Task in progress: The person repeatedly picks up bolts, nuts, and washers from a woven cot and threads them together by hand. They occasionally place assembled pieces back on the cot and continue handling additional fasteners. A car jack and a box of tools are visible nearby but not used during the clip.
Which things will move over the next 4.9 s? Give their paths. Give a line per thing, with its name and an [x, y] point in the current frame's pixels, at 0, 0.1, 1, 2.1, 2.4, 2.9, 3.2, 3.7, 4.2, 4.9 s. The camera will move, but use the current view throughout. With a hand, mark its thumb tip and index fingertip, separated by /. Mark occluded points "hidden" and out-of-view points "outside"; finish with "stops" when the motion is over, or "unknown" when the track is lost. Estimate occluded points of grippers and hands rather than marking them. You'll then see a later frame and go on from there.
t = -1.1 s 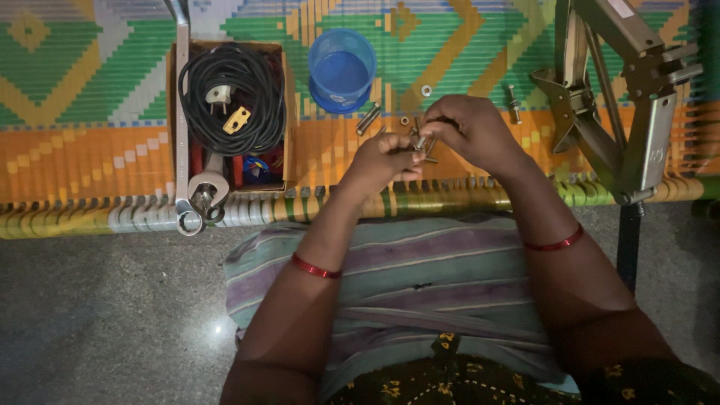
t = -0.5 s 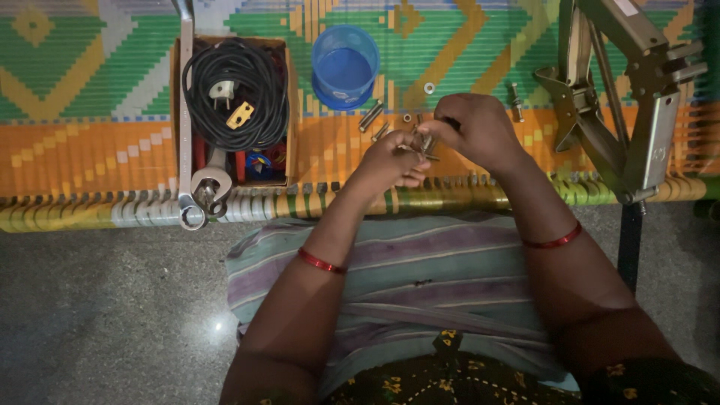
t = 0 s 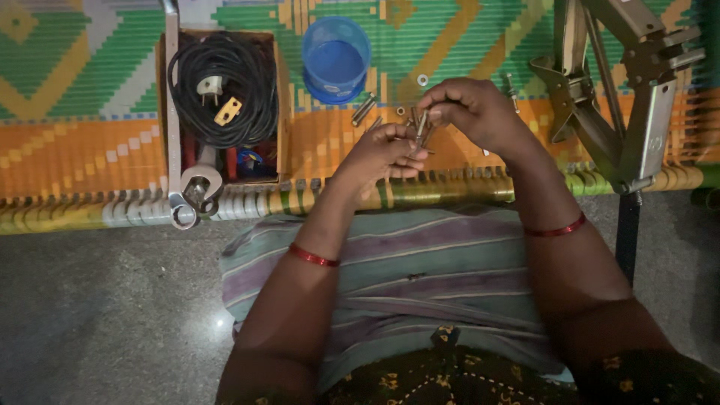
long silver bolt: [422, 126] [421, 128] [418, 138] [414, 133] [414, 134] [411, 138] [414, 143] [403, 150] [392, 129] [383, 116]
left hand: [414, 142]/[416, 141] [414, 142]/[418, 143] [410, 148]/[420, 143] [408, 130]/[423, 138] [408, 131]/[422, 139] [407, 135]/[418, 142] [411, 137]/[420, 144] [406, 136]/[411, 139] [391, 120]/[398, 115] [380, 103]/[380, 93]
right hand: [433, 110]/[423, 104] [433, 111]/[425, 106] [418, 109]/[421, 115] [415, 107]/[419, 107] [415, 108]/[417, 110] [412, 115]/[423, 116] [412, 115]/[439, 118] [399, 126]/[437, 129] [416, 104]/[414, 120] [388, 127]/[384, 130]

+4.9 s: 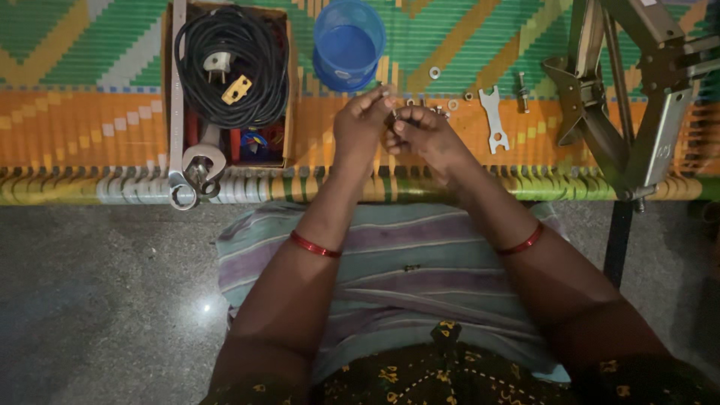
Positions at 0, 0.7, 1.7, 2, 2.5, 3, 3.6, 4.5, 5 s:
long silver bolt: [391, 111] [393, 116] [391, 107] [365, 99] [352, 93] [353, 87] [359, 114] [367, 112] [371, 95]
left hand: [389, 98]/[390, 87] [392, 101]/[383, 104] [387, 95]/[389, 102] [361, 90]/[359, 101] [348, 87]/[348, 81] [342, 79]/[345, 75] [352, 114]/[353, 111] [359, 101]/[363, 101] [362, 148]/[357, 146]
right hand: [396, 123]/[391, 125] [395, 128]/[391, 135] [412, 111]/[406, 118] [421, 114]/[418, 117] [400, 151]/[397, 143] [380, 163]/[375, 158] [395, 169]/[384, 157] [403, 127]/[396, 120] [364, 195]/[371, 162]

